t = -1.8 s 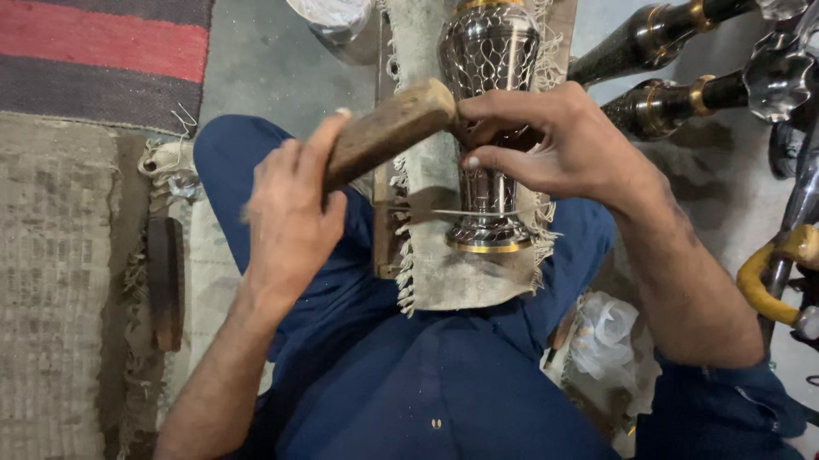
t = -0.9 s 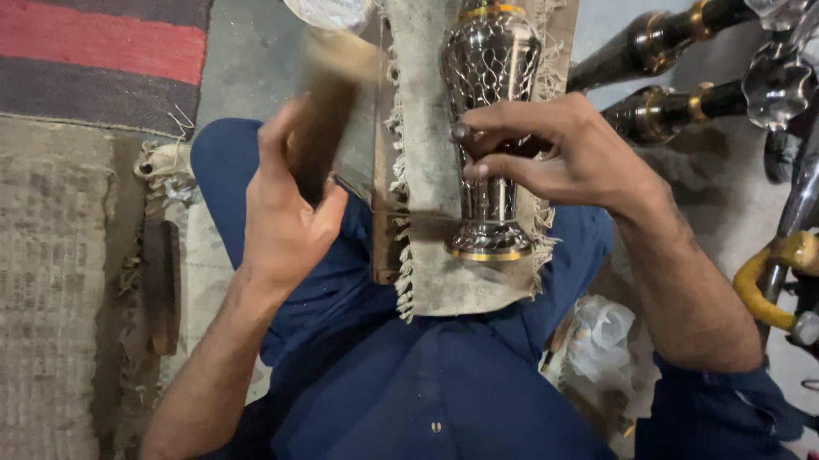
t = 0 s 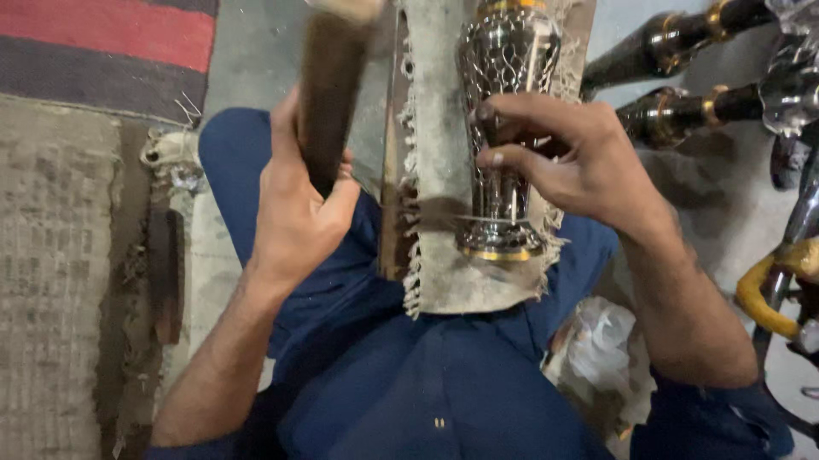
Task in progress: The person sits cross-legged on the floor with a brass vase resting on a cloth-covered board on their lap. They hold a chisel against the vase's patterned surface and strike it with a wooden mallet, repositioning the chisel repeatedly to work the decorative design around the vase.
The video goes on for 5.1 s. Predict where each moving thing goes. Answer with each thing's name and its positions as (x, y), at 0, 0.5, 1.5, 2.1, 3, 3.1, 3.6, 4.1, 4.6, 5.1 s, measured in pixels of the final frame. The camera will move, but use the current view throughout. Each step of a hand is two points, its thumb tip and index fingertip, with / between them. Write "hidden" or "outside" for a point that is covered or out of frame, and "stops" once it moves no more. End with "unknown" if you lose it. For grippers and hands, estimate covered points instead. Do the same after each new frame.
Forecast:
wooden bar mallet: (329, 112) (337, 148) (347, 161) (351, 157) (395, 89) (406, 67) (383, 87) (405, 77) (413, 56) (386, 74)
red-tipped metal chisel: (486, 132) (550, 102) (616, 161) (536, 139) (523, 129) stops
left hand: (343, 172)/(310, 83) (329, 196)/(324, 124) (539, 254)/(551, 237) (379, 167)/(364, 129) (351, 133)/(369, 42) (354, 137)/(365, 37) (328, 96)/(390, 26) (333, 108)/(382, 23) (349, 89)/outside (336, 82)/(407, 10)
right hand: (493, 156)/(481, 111) (550, 114)/(555, 75) (616, 163)/(618, 151) (523, 154)/(536, 125) (510, 144)/(532, 100) (515, 142)/(535, 99) (516, 144)/(534, 109) (513, 145)/(525, 109) (514, 143)/(527, 103) (517, 140)/(535, 100)

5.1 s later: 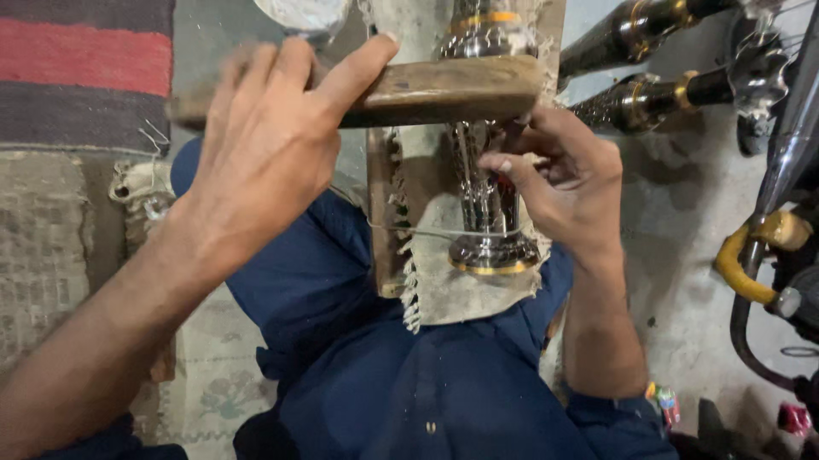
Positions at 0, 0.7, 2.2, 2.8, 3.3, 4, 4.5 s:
wooden bar mallet: (365, 97) (342, 104) (351, 79) (356, 75) (359, 106) (363, 97) (320, 80)
red-tipped metal chisel: (509, 141) (532, 115) (492, 124) (493, 127) (493, 131) (507, 121) (489, 119)
left hand: (314, 112)/(383, 37) (312, 150)/(336, 68) (340, 134)/(359, 49) (342, 127)/(343, 21) (315, 128)/(363, 48) (331, 143)/(367, 47) (342, 124)/(360, 40)
right hand: (504, 152)/(518, 112) (517, 130)/(526, 85) (491, 146)/(501, 97) (491, 149)/(497, 98) (495, 148)/(495, 100) (502, 139)/(507, 92) (494, 145)/(499, 97)

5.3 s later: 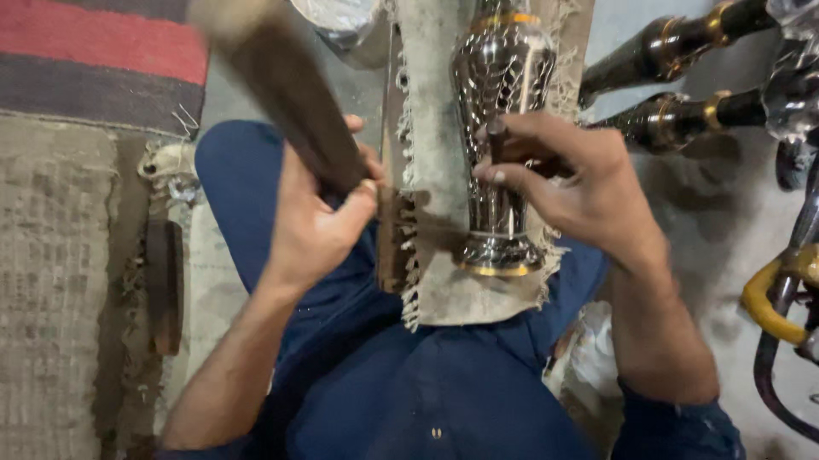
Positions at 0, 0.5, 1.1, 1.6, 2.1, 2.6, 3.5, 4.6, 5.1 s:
wooden bar mallet: (301, 109) (342, 136) (366, 136) (366, 132) (363, 133) (353, 122) (341, 105) (480, 37) (475, 25)
red-tipped metal chisel: (495, 147) (492, 144) (492, 145) (493, 145) (494, 145) (502, 144) (559, 151) (542, 154) (537, 151)
left hand: (367, 188)/(348, 127) (345, 195)/(319, 114) (334, 176)/(338, 99) (337, 178)/(337, 118) (332, 174)/(338, 100) (338, 172)/(334, 95) (394, 171)/(378, 106) (404, 19)/outside (434, 41)/outside
right hand: (491, 169)/(487, 126) (491, 173)/(492, 126) (492, 169)/(492, 126) (492, 171)/(488, 123) (495, 171)/(488, 126) (495, 172)/(497, 123) (542, 164)/(564, 140) (526, 167)/(559, 132) (523, 164)/(548, 127)

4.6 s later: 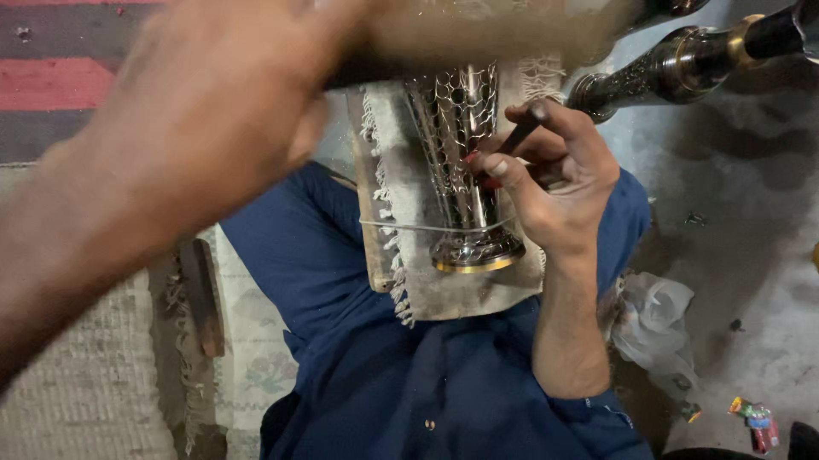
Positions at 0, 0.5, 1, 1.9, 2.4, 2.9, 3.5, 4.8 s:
wooden bar mallet: (390, 38) (374, 31) (360, 43) (307, 51) (274, 110) (297, 100) (275, 93) (330, 86)
red-tipped metal chisel: (512, 141) (506, 138) (505, 142) (564, 125) (474, 133) stops
left hand: (302, 39)/outside (335, 57)/outside (324, 36)/outside (281, 90)/(322, 3) (351, 180)/(327, 127) (299, 161)/(287, 72) (282, 141)/(249, 57) (291, 128)/(297, 42)
right hand: (498, 157)/(526, 114) (492, 154)/(515, 110) (492, 156)/(514, 115) (538, 136)/(562, 111) (467, 152)/(469, 111) (472, 152)/(480, 111) (472, 148)/(484, 101) (472, 150)/(477, 107)

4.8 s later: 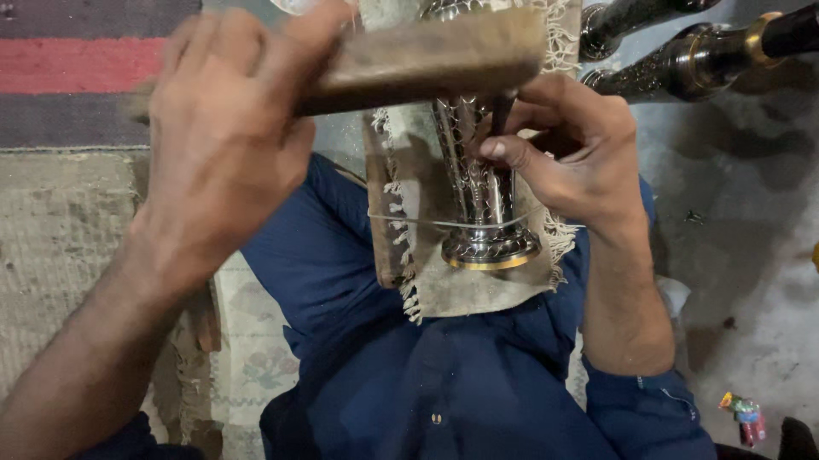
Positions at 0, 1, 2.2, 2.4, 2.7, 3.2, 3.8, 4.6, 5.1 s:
wooden bar mallet: (352, 72) (286, 69) (321, 143) (299, 147) (287, 140) (336, 139) (332, 135) (329, 138) (336, 158)
red-tipped metal chisel: (498, 123) (579, 85) (472, 116) (470, 122) (471, 109) (464, 115) (467, 114) (471, 116) (565, 100)
left hand: (307, 115)/(322, 22) (286, 148)/(270, 64) (331, 210)/(288, 134) (320, 203)/(295, 123) (310, 204)/(267, 126) (311, 186)/(285, 115) (310, 179)/(278, 97) (309, 190)/(290, 108) (340, 186)/(338, 124)
right hand: (491, 142)/(499, 98) (555, 106)/(568, 56) (489, 143)/(459, 94) (488, 146)/(460, 98) (477, 138)/(468, 91) (477, 138)/(466, 95) (477, 140)/(463, 90) (490, 137)/(468, 97) (524, 104)/(563, 74)

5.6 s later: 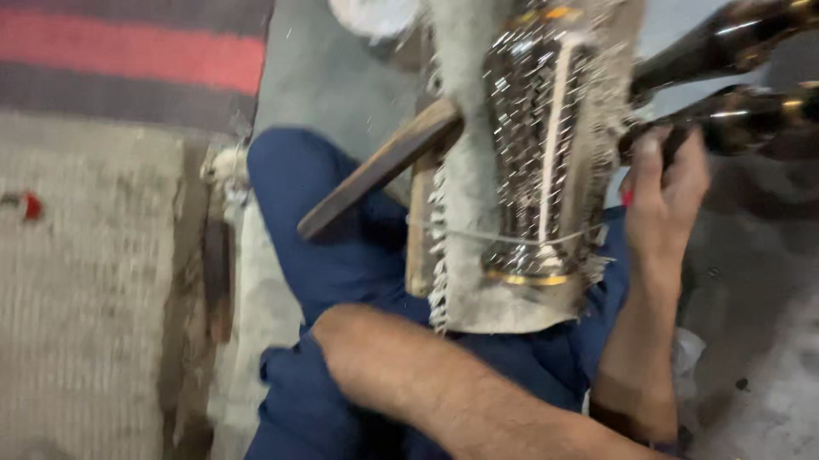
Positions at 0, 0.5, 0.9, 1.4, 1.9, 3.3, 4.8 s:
wooden bar mallet: (380, 169) (380, 169) (380, 169) (378, 171) (303, 126) (409, 111) (449, 93)
red-tipped metal chisel: (655, 160) (654, 242) (689, 235) (586, 168) (565, 172) (558, 171) (570, 164)
left hand: outside (583, 298)/(600, 279) (559, 301)/(572, 293) (398, 195)/(386, 165) (387, 203)/(366, 140) (351, 107)/(418, 60) (367, 124)/(399, 54)
right hand: (648, 146)/(644, 156) (647, 251)/(650, 236) (677, 232)/(697, 219) (565, 178)/(596, 145) (544, 179)/(579, 163) (530, 179)/(566, 161) (548, 173)/(588, 148)

